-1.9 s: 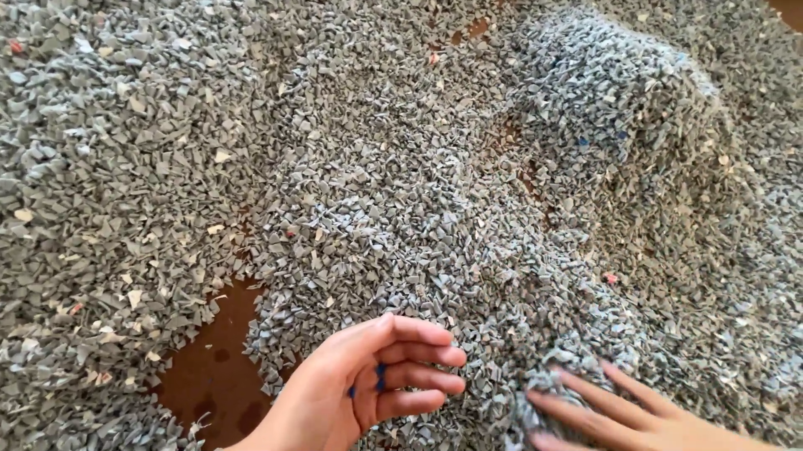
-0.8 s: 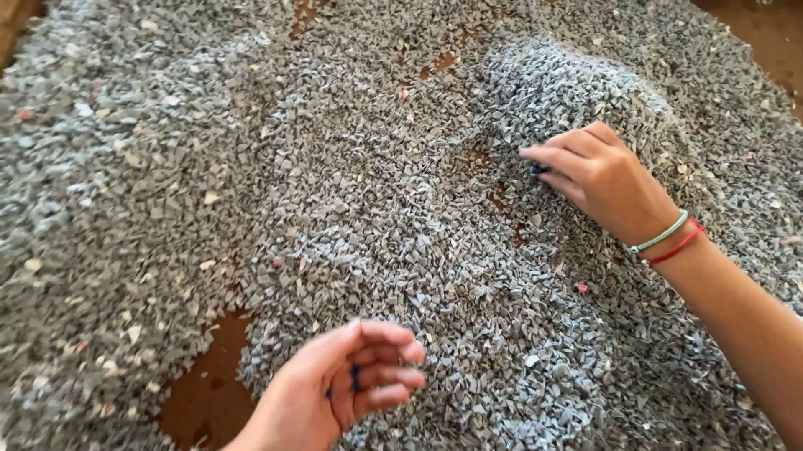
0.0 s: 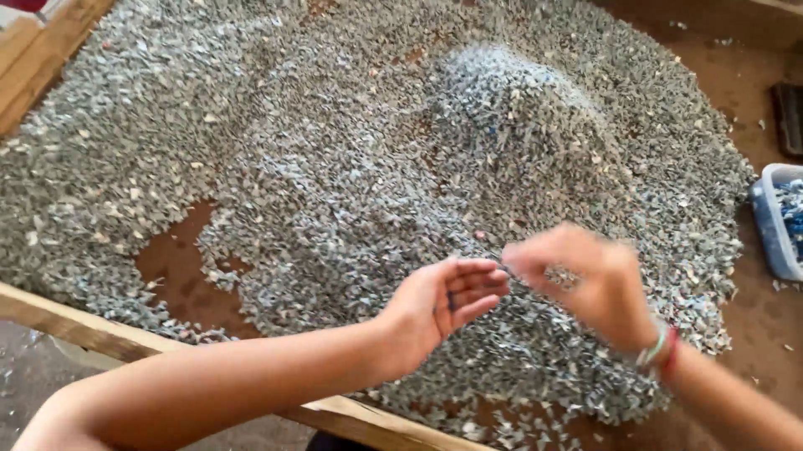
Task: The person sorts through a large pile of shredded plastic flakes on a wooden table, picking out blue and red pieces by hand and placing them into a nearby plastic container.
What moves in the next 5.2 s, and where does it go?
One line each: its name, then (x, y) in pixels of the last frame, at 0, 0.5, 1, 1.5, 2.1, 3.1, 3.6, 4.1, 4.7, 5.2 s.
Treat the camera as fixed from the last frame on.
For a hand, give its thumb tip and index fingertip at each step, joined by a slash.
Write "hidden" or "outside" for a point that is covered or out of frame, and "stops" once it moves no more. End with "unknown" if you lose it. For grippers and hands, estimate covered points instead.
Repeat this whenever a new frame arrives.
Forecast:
small bunch of blue plastic flakes: (449, 302) (447, 280) (437, 288) (430, 282) (376, 245) (392, 286) (395, 296) (396, 295) (389, 290) (384, 281)
left hand: (464, 265)/(494, 268) (455, 241)/(492, 245) (455, 235)/(488, 234) (443, 235)/(475, 239) (379, 200)/(426, 205) (401, 246)/(439, 256) (408, 254)/(448, 269) (410, 255)/(448, 270) (402, 250)/(442, 266) (397, 242)/(438, 257)
right hand: (517, 266)/(509, 257) (497, 306)/(494, 290) (452, 283)/(439, 270) (463, 293)/(463, 280) (483, 134)/(479, 122) (439, 186)/(427, 177) (316, 168)/(310, 118) (497, 279)/(463, 251) (442, 250)/(416, 194) (571, 354)/(527, 320)

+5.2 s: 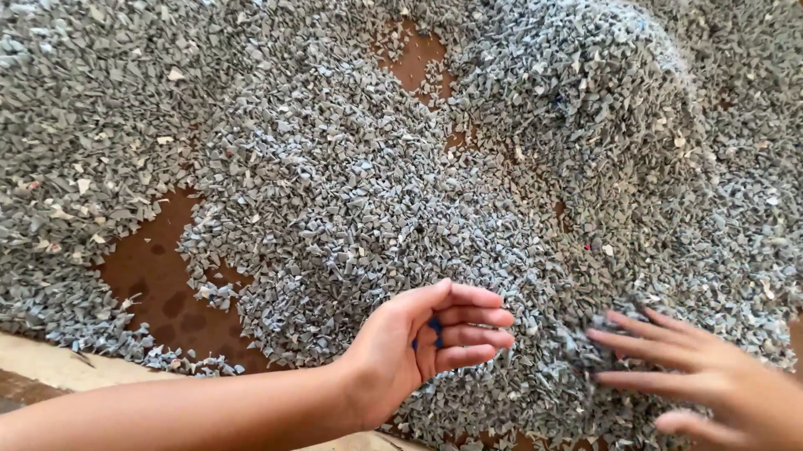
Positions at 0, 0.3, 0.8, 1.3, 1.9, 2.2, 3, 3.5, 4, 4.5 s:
right hand: (647, 420)/(591, 367) (640, 261)/(625, 234) (578, 312)/(547, 219) (722, 383)/(661, 356) (543, 194)/(541, 179) (534, 186)/(537, 170) (539, 181)/(543, 175) (499, 353)/(491, 338) (612, 213)/(624, 161) (672, 294)/(647, 245)

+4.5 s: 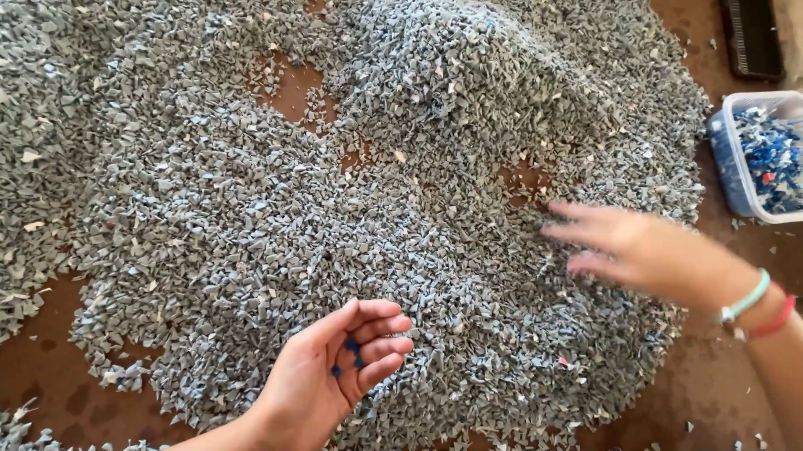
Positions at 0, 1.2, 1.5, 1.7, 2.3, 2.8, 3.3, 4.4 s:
small bunch of blue plastic flakes: (350, 356) (454, 363) (490, 376) (499, 372) (489, 354) (455, 324) (450, 325) (457, 334)
left hand: (354, 301)/(398, 310) (464, 318)/(505, 329) (502, 327)/(543, 337) (510, 325)/(549, 331) (493, 307)/(527, 315) (455, 276)/(499, 278) (447, 277)/(494, 273) (452, 284)/(495, 290)
right hand: (566, 263)/(541, 220) (589, 311)/(562, 292) (614, 311)/(594, 300) (620, 304)/(599, 302) (575, 266)/(574, 243) (543, 167)/(537, 176) (517, 397)/(494, 386) (567, 255)/(537, 186)

